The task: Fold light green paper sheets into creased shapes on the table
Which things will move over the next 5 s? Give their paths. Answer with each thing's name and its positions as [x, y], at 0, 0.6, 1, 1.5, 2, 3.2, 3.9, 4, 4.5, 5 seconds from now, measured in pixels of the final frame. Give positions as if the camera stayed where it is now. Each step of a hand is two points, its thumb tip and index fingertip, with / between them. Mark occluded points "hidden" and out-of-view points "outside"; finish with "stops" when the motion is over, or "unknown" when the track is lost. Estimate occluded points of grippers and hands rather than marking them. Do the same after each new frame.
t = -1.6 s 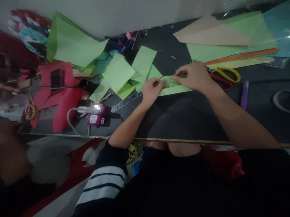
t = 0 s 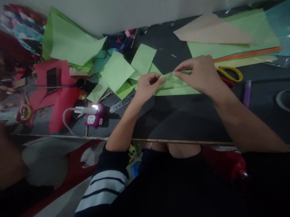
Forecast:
folded light green paper: [176, 85] [171, 85] [172, 84] [173, 86] [172, 87] [168, 83] [168, 81] [167, 79] [166, 78] [161, 84]
left hand: [166, 77]/[160, 82] [166, 74]/[161, 78] [158, 69]/[155, 73] [169, 78]/[163, 79] [169, 77]/[166, 78] [162, 77]/[162, 75] [166, 82]/[170, 74] [166, 81]/[166, 68] [161, 77]/[161, 72] [161, 80]/[160, 74]
right hand: [174, 74]/[173, 78] [170, 78]/[171, 80] [174, 77]/[175, 76] [170, 76]/[173, 78] [169, 76]/[166, 80] [165, 78]/[160, 73] [166, 76]/[162, 74] [166, 74]/[164, 72] [165, 72]/[163, 69] [165, 78]/[160, 76]

